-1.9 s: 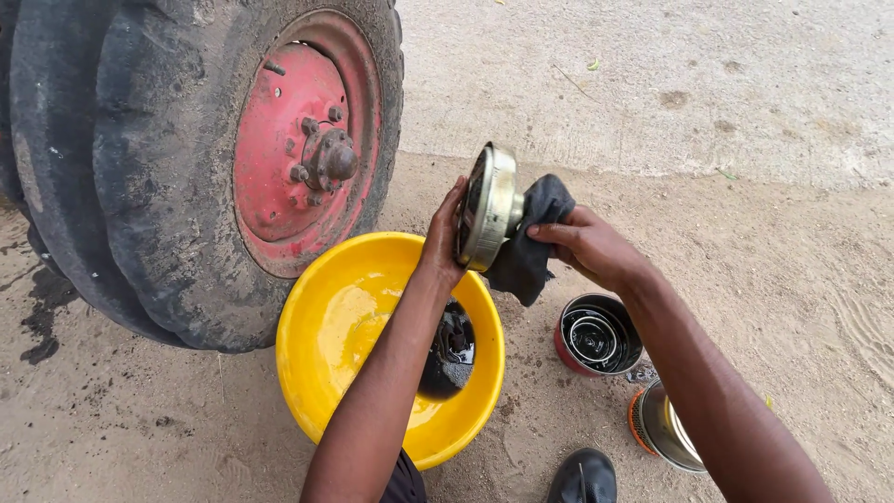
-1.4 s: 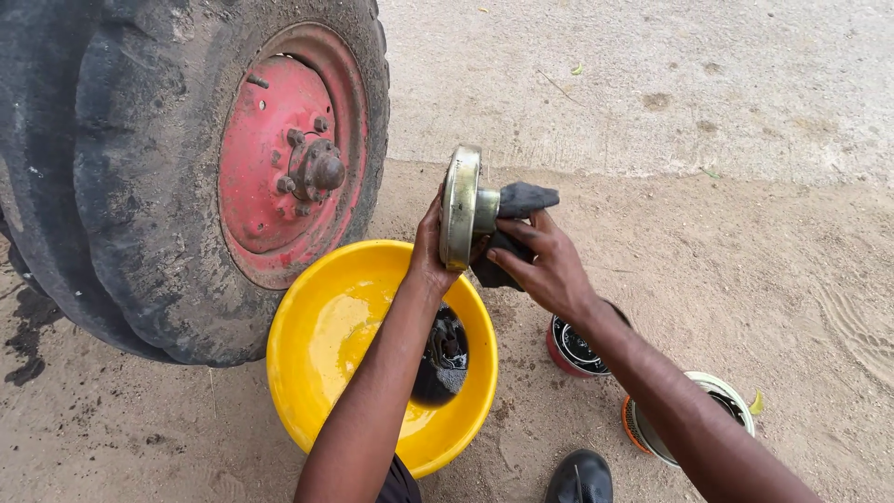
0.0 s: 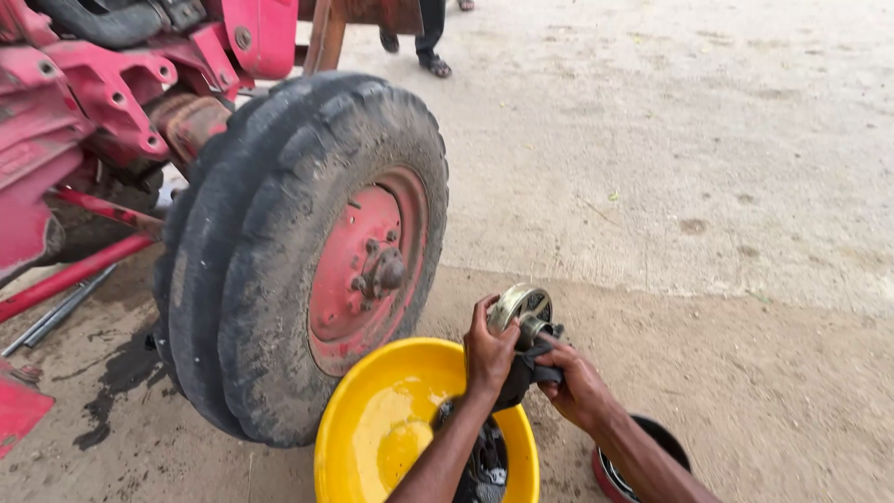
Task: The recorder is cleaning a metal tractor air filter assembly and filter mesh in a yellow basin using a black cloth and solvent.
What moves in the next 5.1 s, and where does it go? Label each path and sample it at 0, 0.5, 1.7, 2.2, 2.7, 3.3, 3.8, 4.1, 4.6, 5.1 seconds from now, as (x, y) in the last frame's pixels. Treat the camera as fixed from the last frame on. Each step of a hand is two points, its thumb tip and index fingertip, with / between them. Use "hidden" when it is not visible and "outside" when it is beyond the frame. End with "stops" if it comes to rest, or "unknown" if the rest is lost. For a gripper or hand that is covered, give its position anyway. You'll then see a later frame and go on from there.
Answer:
round metal mesh air filter: (521, 316) (508, 301) (511, 299) (473, 300) (495, 301) (496, 284) (478, 291) (478, 293) (476, 303) (490, 297)
large black cloth: (524, 373) (535, 346) (531, 371) (533, 307) (519, 333) (519, 327) (525, 293) (511, 279) (557, 304) (519, 323)
left hand: (515, 319)/(497, 296) (506, 310)/(485, 289) (518, 322)/(491, 279) (460, 295)/(440, 275) (491, 308)/(479, 281) (489, 301)/(473, 280) (464, 289)/(459, 277) (475, 295)/(467, 279) (456, 293)/(454, 279) (479, 300)/(475, 284)
right hand: (540, 358)/(526, 335) (563, 336)/(568, 339) (539, 339)/(537, 349) (543, 308)/(550, 294) (515, 355)/(511, 351) (542, 321)/(541, 317) (549, 303)/(537, 294) (535, 298)/(530, 280) (571, 286)/(574, 272) (503, 349)/(506, 324)

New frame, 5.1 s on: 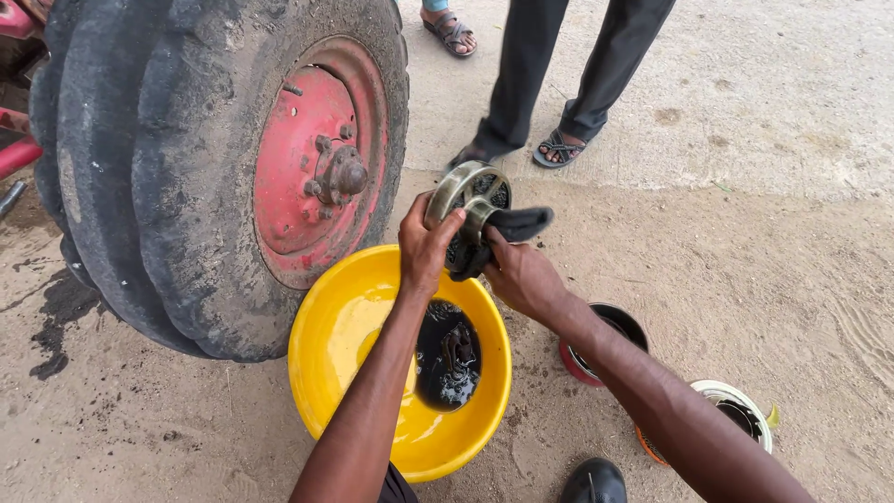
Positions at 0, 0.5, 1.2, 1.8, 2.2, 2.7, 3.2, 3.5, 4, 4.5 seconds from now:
round metal mesh air filter: (471, 207) (460, 196) (525, 244) (503, 192) (456, 195) (442, 193) (446, 214) (452, 212) (449, 233) (492, 251)
large black cloth: (503, 233) (528, 205) (545, 217) (488, 314) (546, 185) (491, 230) (504, 224) (526, 222) (484, 237) (529, 233)
left hand: (459, 210)/(453, 193) (460, 207)/(440, 183) (521, 269)/(512, 218) (494, 209)/(478, 181) (424, 198)/(416, 176) (400, 193)/(394, 177) (402, 203)/(411, 198) (395, 206)/(413, 196) (409, 203)/(417, 204) (459, 216)/(451, 191)
right hand: (487, 262)/(489, 235) (533, 205)/(528, 199) (540, 196)/(525, 198) (472, 264)/(469, 265) (549, 187)/(552, 173) (472, 252)/(467, 229) (496, 252)/(485, 257) (535, 212)/(526, 197) (478, 238)/(474, 214) (507, 196)/(515, 204)

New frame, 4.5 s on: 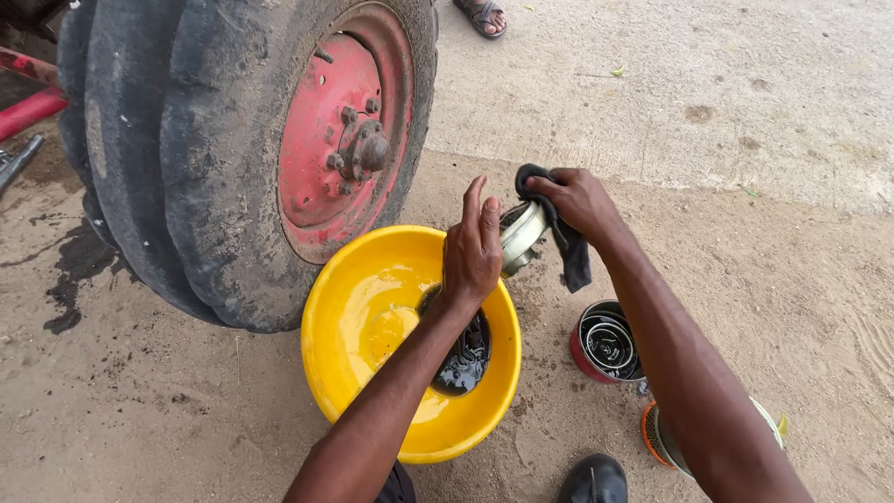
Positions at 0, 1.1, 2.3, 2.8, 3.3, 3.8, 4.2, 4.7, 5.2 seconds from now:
round metal mesh air filter: (520, 236) (471, 204) (480, 211) (481, 211) (442, 243) (405, 284) (405, 300) (390, 276) (403, 291)
large black cloth: (556, 221) (564, 210) (643, 294) (625, 315) stops
small soaked black rag: (468, 347) (468, 347) (468, 347) (468, 347) (458, 335) (456, 362) (383, 306) (364, 289) (431, 301)
left hand: (490, 197)/(482, 169) (397, 177)/(440, 160) (425, 171)/(454, 171) (409, 171)/(458, 165) (391, 214)/(422, 208) (347, 283)/(370, 267) (366, 283)/(392, 274) (380, 272)/(377, 262) (360, 261)/(378, 257)
right hand: (537, 180)/(543, 189) (559, 186)/(557, 185) (665, 288)/(645, 287) (563, 309)/(557, 311) (473, 356)/(454, 331) (450, 350)/(447, 332) (401, 309)/(392, 295) (400, 308)/(390, 286) (438, 311)/(437, 269)

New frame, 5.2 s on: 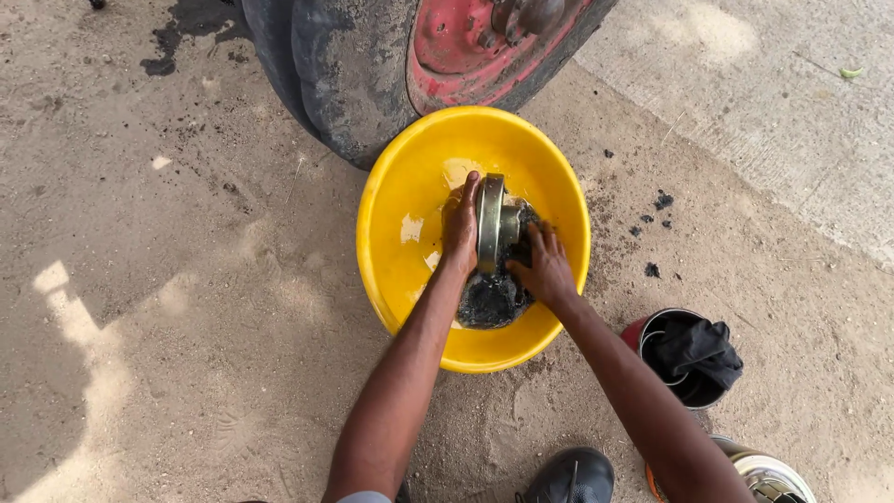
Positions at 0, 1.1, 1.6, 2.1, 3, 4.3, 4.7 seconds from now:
round metal mesh air filter: (494, 224) (494, 228) (511, 236) (504, 217) (493, 225) (483, 223) (501, 216)
small soaked black rag: (522, 245) (500, 214) (526, 186) (505, 286) (503, 229) (537, 232) (528, 221)
left hand: (472, 175)/(484, 181) (494, 207)/(484, 195) (493, 192)/(493, 186) (470, 176)/(478, 170) (504, 204)/(488, 201) (469, 203)/(476, 200) (504, 208)/(500, 196)
right hand: (511, 261)/(533, 220) (520, 218)/(516, 213) (539, 178)/(520, 180) (513, 292)/(505, 256) (498, 237)/(498, 230) (551, 242)/(545, 230) (531, 222)/(528, 226)

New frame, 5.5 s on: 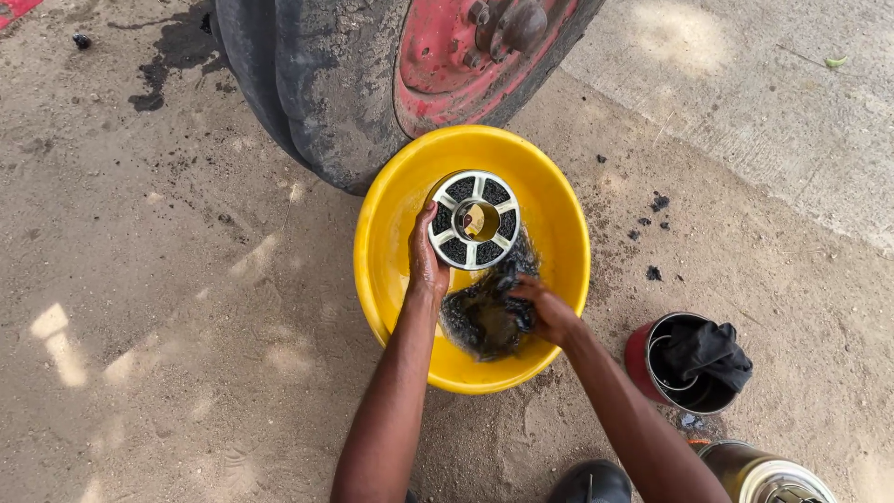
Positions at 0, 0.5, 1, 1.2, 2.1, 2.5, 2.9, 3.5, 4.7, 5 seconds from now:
round metal mesh air filter: (474, 219) (506, 245) (502, 220) (511, 223) (504, 212) (478, 229) (478, 228) (493, 217) (477, 224) (473, 209)
small soaked black rag: (514, 300) (481, 206) (516, 227) (539, 217) (558, 263) (522, 264) (529, 260) (491, 230) (509, 296) (494, 240)
left hand: (428, 206)/(442, 197) (464, 207)/(466, 204) (489, 194)/(494, 196) (485, 189)/(491, 197) (443, 200)/(476, 193) (425, 205)/(448, 204) (434, 206)/(452, 202) (469, 206)/(474, 199) (431, 193)/(453, 192) (431, 191)/(455, 181)
right hand: (508, 297)/(511, 278) (478, 207)/(467, 198) (493, 254)/(510, 200) (516, 234)/(537, 206) (549, 229)/(540, 233) (504, 286)/(514, 250) (511, 278)/(515, 254) (494, 234)/(491, 220) (510, 290)/(502, 277) (497, 238)/(501, 227)

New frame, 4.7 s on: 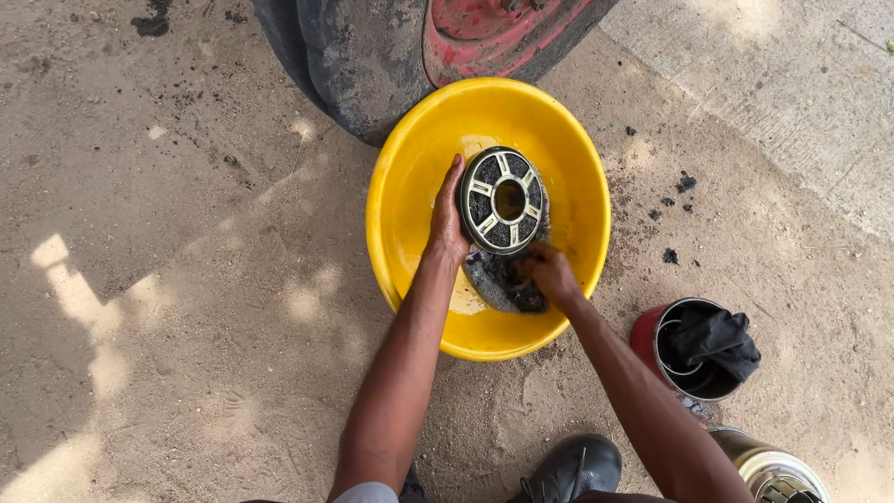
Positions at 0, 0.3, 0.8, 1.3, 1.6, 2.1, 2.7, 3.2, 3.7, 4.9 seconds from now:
round metal mesh air filter: (501, 200) (499, 184) (493, 177) (496, 175) (491, 178) (497, 174) (491, 177) (497, 176) (498, 182) (513, 189)
small soaked black rag: (524, 277) (518, 218) (508, 230) (516, 217) (510, 218) (516, 217) (512, 250) (513, 266) (533, 226) (558, 207)
left hand: (458, 164)/(478, 164) (458, 161)/(482, 152) (462, 164)/(469, 160) (462, 161)/(470, 152) (461, 164)/(464, 156) (468, 164)/(471, 157) (465, 163)/(465, 156) (437, 166)/(461, 151) (444, 164)/(473, 153) (461, 168)/(490, 155)
right hand: (525, 270)/(518, 257) (522, 217)/(527, 206) (504, 223)/(504, 222) (524, 205)/(523, 198) (512, 210)/(510, 208) (520, 208)/(520, 208) (511, 226)/(520, 229) (517, 279)/(511, 256) (524, 237)/(530, 220) (553, 198)/(563, 188)

